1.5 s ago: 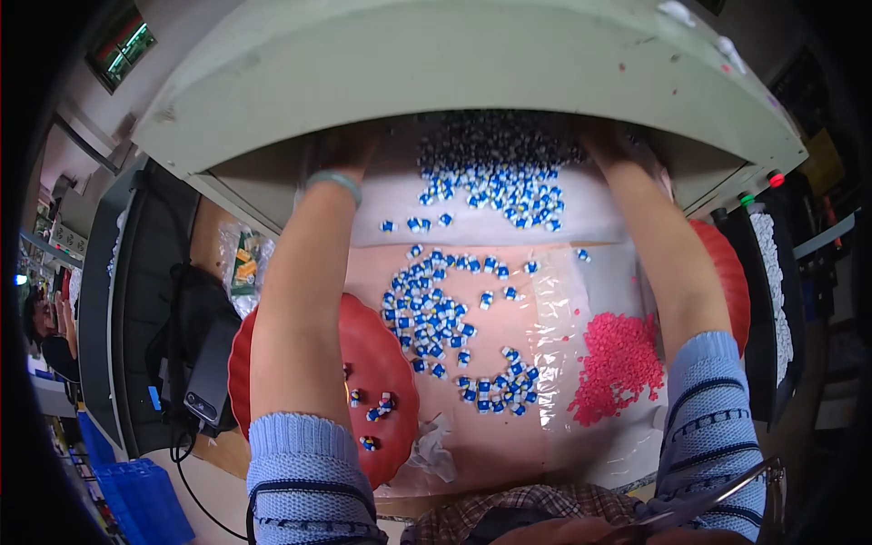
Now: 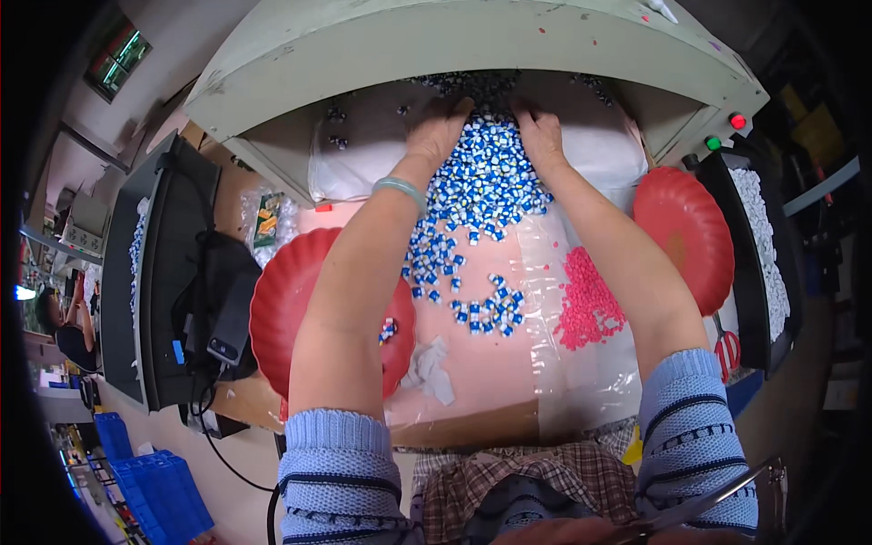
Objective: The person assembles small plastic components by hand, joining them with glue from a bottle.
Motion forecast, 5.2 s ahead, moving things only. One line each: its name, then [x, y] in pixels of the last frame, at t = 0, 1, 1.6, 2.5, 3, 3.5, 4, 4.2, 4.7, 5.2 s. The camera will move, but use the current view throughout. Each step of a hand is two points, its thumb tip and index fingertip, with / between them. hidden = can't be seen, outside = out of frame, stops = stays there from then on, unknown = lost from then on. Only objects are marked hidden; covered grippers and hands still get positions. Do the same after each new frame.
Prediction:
small glue bottle with purple nozzle: hidden [661, 362] [661, 362] [664, 367] [633, 402] [630, 406] [640, 409] [641, 420] [631, 436] [625, 440]
heap of blue-and-white plastic pieces: [484, 174] [488, 262] [485, 300] stops
small blue-and-white plastic piece: hidden hidden hidden [582, 394] [571, 416] [567, 418] stops
left hand: [474, 110]/[462, 101] [495, 332]/[507, 307] [512, 346]/[524, 331] [574, 399]/[585, 381] [563, 421]/[568, 405] stops
right hand: [518, 100]/[516, 102] [516, 342]/[511, 320] [655, 380]/[655, 372] [657, 364]/[663, 332] [638, 396]/[629, 374] [633, 401]/[626, 381] [637, 405]/[637, 376] [643, 409]/[647, 373] [637, 427]/[648, 387] [622, 433]/[640, 396]

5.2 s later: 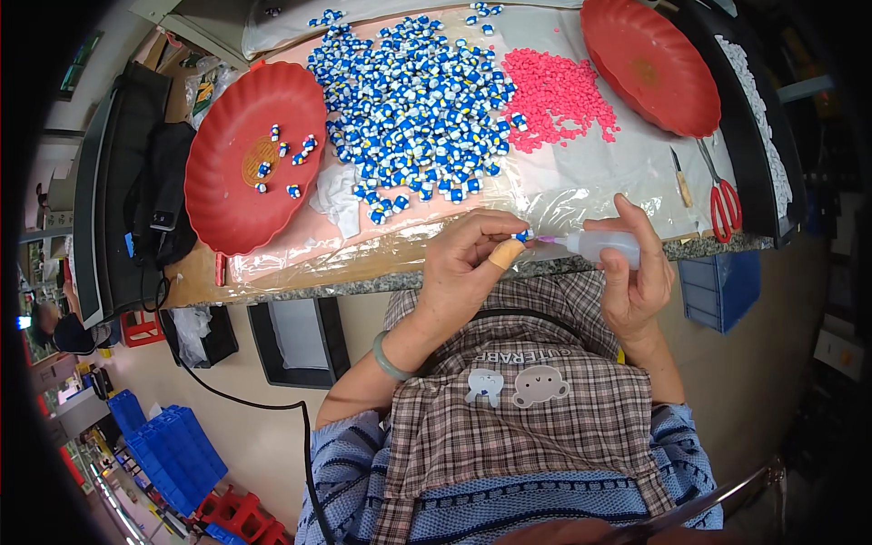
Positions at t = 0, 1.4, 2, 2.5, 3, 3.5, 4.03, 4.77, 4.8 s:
small glue bottle with purple nozzle: [604, 247] [636, 191] [584, 151] [588, 156] [591, 202] [573, 223] [570, 221] [591, 216] [592, 217]
left hand: [517, 246]/[520, 225] [518, 234]/[525, 213] [522, 236]/[529, 216] [518, 233]/[527, 211] [522, 232]/[526, 213] [523, 237]/[532, 219] [522, 240]/[531, 223] [508, 223]/[515, 209] [505, 216]/[516, 205]
right hand: [601, 249]/[618, 200] [618, 197]/[627, 166] [575, 150]/[577, 135] [573, 158]/[579, 147] [560, 210]/[570, 204] [545, 234]/[554, 215] [541, 232]/[549, 205] [562, 218]/[565, 205] [563, 219]/[566, 207]

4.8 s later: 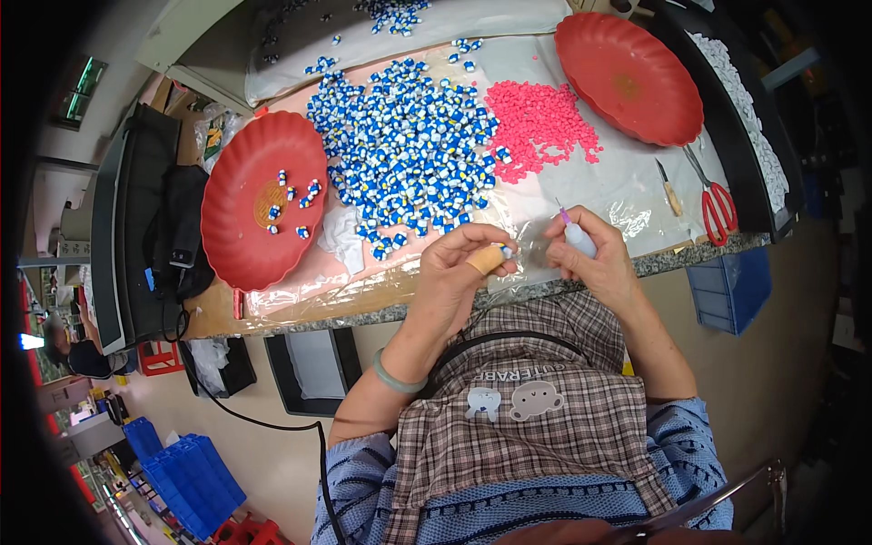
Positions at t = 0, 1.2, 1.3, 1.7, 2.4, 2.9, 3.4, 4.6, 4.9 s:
small glue bottle with purple nozzle: [578, 238] [590, 241] [588, 238] [608, 220] [608, 251] [598, 257] [588, 258] [606, 163] [619, 174]
small blue-and-white plastic piece: [505, 252] [489, 215] [487, 211] [488, 233] [489, 264] stops
small blue-and-white plastic piece: hidden [507, 163] [498, 186] [512, 235] [524, 251] stops
left hand: [494, 245]/[504, 234] [504, 168]/[513, 162] [484, 183]/[506, 175] [499, 228]/[510, 216] [520, 262]/[525, 241] stops
right hand: [550, 243]/[553, 231] [584, 235]/[579, 219] [588, 234]/[582, 217] [609, 216]/[608, 197] [605, 252]/[618, 203] [587, 263]/[607, 210] [580, 263]/[597, 211] [583, 171]/[574, 130] [602, 171]/[593, 152]

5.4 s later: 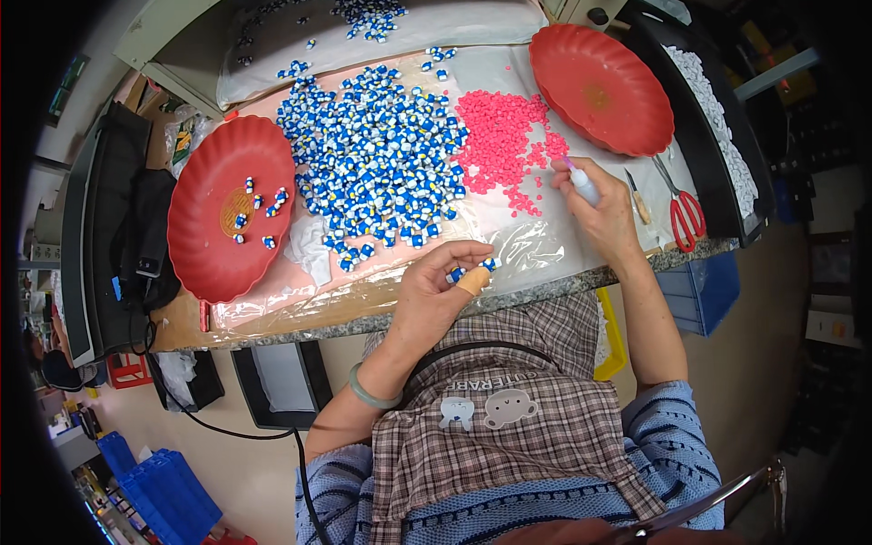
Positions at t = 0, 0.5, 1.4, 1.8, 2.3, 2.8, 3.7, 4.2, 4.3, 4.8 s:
small glue bottle with purple nozzle: [583, 184] [570, 212] [602, 158] [718, 214] [714, 171] [582, 198] [554, 210] [559, 209] [566, 216] [543, 262]
empty red scalloped plate: [601, 90] [601, 90] [603, 86] [652, 98] [725, 124] stops
right hand: [567, 185]/[560, 165] [552, 213]/[557, 200] [607, 170]/[606, 134] [699, 186]/[711, 177] [700, 157]/[706, 146] [567, 194]/[569, 186] [547, 212]/[549, 199] [545, 212]/[549, 203] [543, 219]/[549, 213] [514, 273]/[523, 253]

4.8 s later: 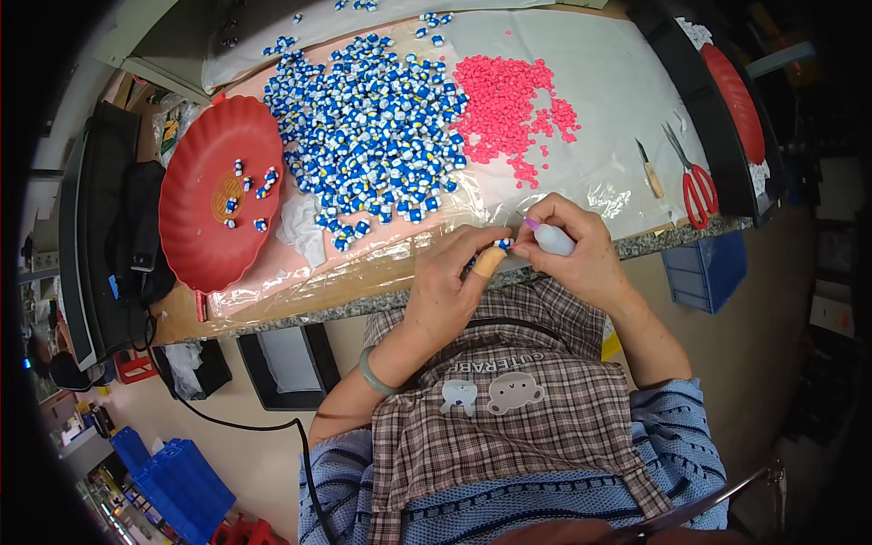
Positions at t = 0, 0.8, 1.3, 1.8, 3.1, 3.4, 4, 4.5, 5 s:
small glue bottle with purple nozzle: [552, 238] [549, 232] [574, 222] [566, 223] [597, 239] [594, 243] [586, 245] [619, 195] [550, 189]
small blue-and-white plastic piece: hidden hidden hidden [459, 140] [510, 241] stops
left hand: [499, 255]/[504, 237] [498, 258]/[505, 238] [450, 220]/[460, 204] [448, 185]/[460, 165] [506, 254]/[514, 227] stops
right hand: [520, 249]/[530, 228] [515, 248]/[523, 216] [540, 228]/[541, 214] [534, 230]/[537, 222] [601, 234]/[606, 185] [595, 240]/[603, 193] [583, 243]/[593, 198] [602, 201]/[613, 178] [535, 191]/[541, 175]

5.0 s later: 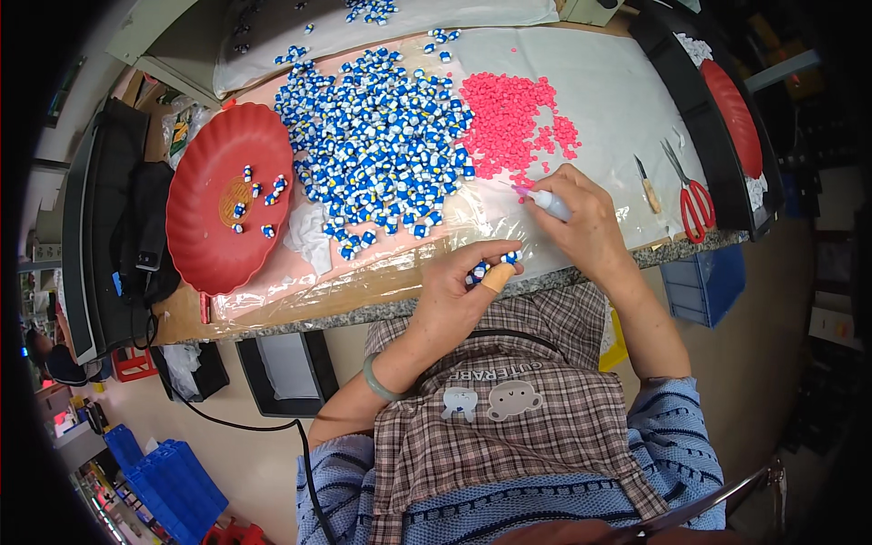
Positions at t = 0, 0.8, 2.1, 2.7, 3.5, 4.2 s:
small glue bottle with purple nozzle: [550, 204] [563, 205] [557, 251] [574, 236] [571, 236] [606, 218]
small blue-and-white plastic piece: hidden hidden hidden hidden [432, 239] [509, 243]
left hand: [506, 268]/[517, 245] [508, 268]/[517, 245] [511, 276]/[522, 253] [422, 253]/[438, 263] [424, 232]/[429, 224] [501, 253]/[512, 232]
right hand: [536, 206]/[542, 191] [537, 216]/[542, 207] [526, 266]/[532, 238] [541, 243]/[545, 230] [541, 242]/[545, 227] [591, 223]/[604, 193]

